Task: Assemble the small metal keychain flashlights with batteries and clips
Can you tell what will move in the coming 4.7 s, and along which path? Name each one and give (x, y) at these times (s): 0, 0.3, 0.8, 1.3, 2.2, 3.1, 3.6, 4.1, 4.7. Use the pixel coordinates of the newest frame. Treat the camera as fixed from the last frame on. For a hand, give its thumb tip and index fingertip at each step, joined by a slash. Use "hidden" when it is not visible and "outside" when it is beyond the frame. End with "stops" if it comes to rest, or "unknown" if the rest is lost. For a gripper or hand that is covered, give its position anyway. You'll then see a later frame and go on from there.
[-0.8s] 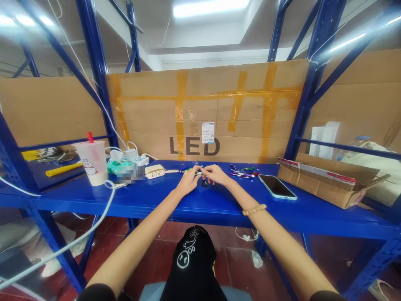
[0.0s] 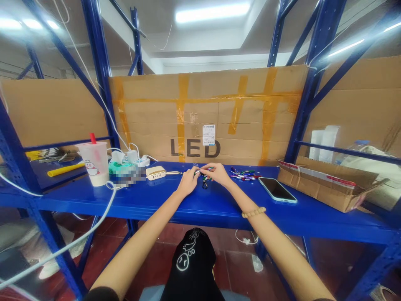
green metal flashlight body: hidden hidden hidden hidden hidden (179, 167) (174, 155) (189, 160) (187, 170)
left hand: (202, 173)/(201, 171) (203, 174)/(203, 172) (203, 174)/(203, 172) (203, 175)/(202, 172) (188, 168)/(185, 166) (183, 162)/(182, 161) (177, 149)/(181, 153) (194, 158)/(196, 160) (193, 167)/(194, 173)
right hand: (200, 170)/(200, 170) (200, 172)/(201, 172) (200, 172)/(201, 171) (201, 171)/(201, 171) (212, 174)/(214, 174) (210, 173)/(212, 175) (212, 171)/(213, 175) (208, 169)/(206, 171) (199, 160)/(198, 165)

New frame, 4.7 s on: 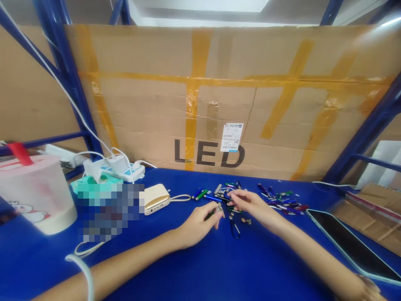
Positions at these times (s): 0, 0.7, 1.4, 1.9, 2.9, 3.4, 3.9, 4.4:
green metal flashlight body: (211, 214) (208, 221) (220, 239) (220, 237) (211, 223) (214, 221) (218, 226) (224, 238)
silver button battery: (229, 195) (224, 217) (224, 238) (223, 235) (226, 219) (224, 217) (224, 223) hidden
left hand: (223, 211)/(222, 220) (216, 219)/(220, 225) (219, 238)/(218, 247) (221, 236)/(221, 242) (218, 222)/(220, 227) (215, 223)/(221, 223) (218, 228)/(224, 226) (213, 237)/(226, 234)
right hand: (229, 195)/(223, 195) (224, 215)/(224, 218) (227, 234)/(229, 244) (222, 234)/(225, 251) (223, 225)/(223, 220) (226, 217)/(224, 217) (226, 222)/(226, 226) (223, 236)/(235, 258)

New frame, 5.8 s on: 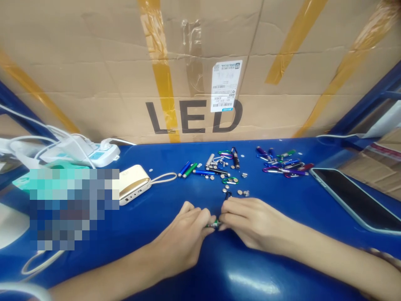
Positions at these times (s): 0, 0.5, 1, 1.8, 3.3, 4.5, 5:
green metal flashlight body: (213, 224) (209, 214) (198, 197) (193, 201) (215, 229) (206, 214) (210, 221)
left hand: (208, 224)/(205, 237) (213, 219)/(216, 216) (201, 199)/(206, 194) (197, 203)/(201, 196) (207, 231)/(214, 233) (209, 216)/(217, 216) (208, 221)/(211, 230)
right hand: (223, 219)/(226, 229) (214, 212)/(227, 224) (235, 171)/(240, 177) (211, 167)/(211, 164) (223, 223)/(227, 238) (227, 210)/(218, 210) (216, 222)/(229, 222)

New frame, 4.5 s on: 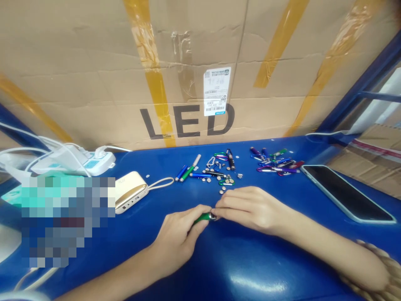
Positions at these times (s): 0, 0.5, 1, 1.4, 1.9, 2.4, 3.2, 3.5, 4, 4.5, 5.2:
green metal flashlight body: (204, 217) (209, 224) (208, 228) (210, 224) (201, 217) (192, 210) (184, 212) (185, 213) (183, 218) (184, 219) (193, 230)
green carabiner clip: (226, 181) (226, 181) (226, 181) (226, 181) (226, 181) (226, 181) (226, 181) (210, 204) (209, 214) (202, 223) (203, 213)
small silver flashlight end cap: (214, 217) (215, 224) (213, 227) (213, 222) (206, 210) (200, 199) (185, 195) (187, 197) (186, 203) (188, 206) (198, 222)
left hand: (207, 219)/(215, 219) (206, 224)/(210, 233) (199, 225)/(206, 235) (201, 219)/(208, 225) (203, 223)/(210, 226) (200, 204)/(202, 207) (199, 204)/(192, 208) (201, 204)/(193, 211) (202, 210)/(191, 218) (200, 209)/(191, 220) (207, 224)/(193, 233)
right hand: (223, 212)/(215, 213) (214, 225)/(226, 224) (211, 227)/(218, 237) (208, 223)/(220, 237) (206, 224)/(215, 243) (230, 169)/(231, 179) (235, 182)/(226, 179) (214, 209)/(207, 196) (205, 221)/(198, 212) (207, 226)/(206, 217) (211, 217)/(202, 213)

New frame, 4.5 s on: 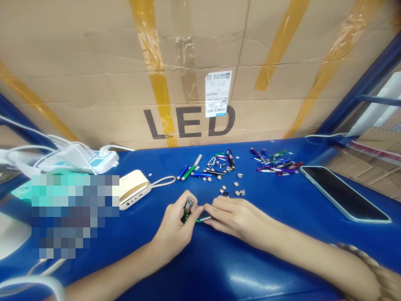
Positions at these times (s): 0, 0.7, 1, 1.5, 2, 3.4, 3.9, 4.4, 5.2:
green metal flashlight body: (186, 212) (194, 223) (194, 221) (196, 216) (210, 207) hidden (279, 153) stops
green carabiner clip: (203, 218) (204, 207) (200, 208) (211, 210) (223, 195) hidden hidden hidden hidden
black metal flashlight body: (214, 172) (214, 172) (214, 172) (214, 172) (214, 172) (214, 172) (214, 172) (214, 172) (187, 210)
small silver flashlight end cap: (190, 202) (199, 217) (198, 216) (201, 209) hidden hidden hidden hidden hidden
left hand: (201, 205)/(192, 215) (207, 219)/(194, 227) (206, 219)/(192, 225) (198, 217)/(195, 220) (202, 212)/(196, 200) (200, 207)/(199, 201) (200, 206)/(198, 201) (199, 207)/(201, 203) (204, 197)/(202, 214)
right hand: (207, 221)/(206, 213) (212, 212)/(203, 208) (210, 213)/(201, 209) (207, 219)/(196, 187) (218, 192)/(207, 192) (281, 140)/(282, 135) (291, 154)/(286, 150) (241, 158)/(237, 155) (217, 186)/(213, 182)

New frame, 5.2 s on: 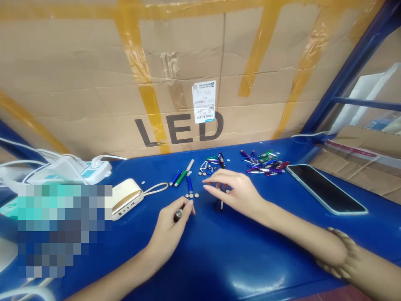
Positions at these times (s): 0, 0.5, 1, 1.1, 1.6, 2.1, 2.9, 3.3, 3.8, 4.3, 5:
black metal flashlight body: (178, 216) (183, 225) (182, 224) (177, 226) (185, 219) (192, 213) (189, 221) (187, 219) (182, 219) (181, 219) (192, 222)
silver button battery: hidden (201, 194) (197, 218) (199, 212) (200, 205) hidden hidden hidden hidden hidden hidden
silver button battery: hidden hidden hidden hidden hidden hidden hidden hidden (213, 197) (212, 195) (194, 215)
left hand: (193, 202)/(193, 218) (198, 210)/(191, 232) (194, 214)/(186, 232) (195, 211)/(183, 232) (174, 196)/(185, 190) (205, 215)/(197, 220) (195, 219)/(189, 229) (194, 214)/(189, 226) (192, 208)/(188, 218) (193, 210)/(188, 216) (198, 224)/(194, 227)
right hand: (206, 190)/(202, 186) (202, 197)/(200, 199) (198, 220)/(193, 221) (200, 215)/(194, 215) (207, 186)/(205, 186) (207, 189)/(205, 188) (203, 224)/(198, 223) (203, 213)/(196, 208) (215, 198)/(215, 198) (215, 197)/(213, 198) (202, 222)/(196, 220)

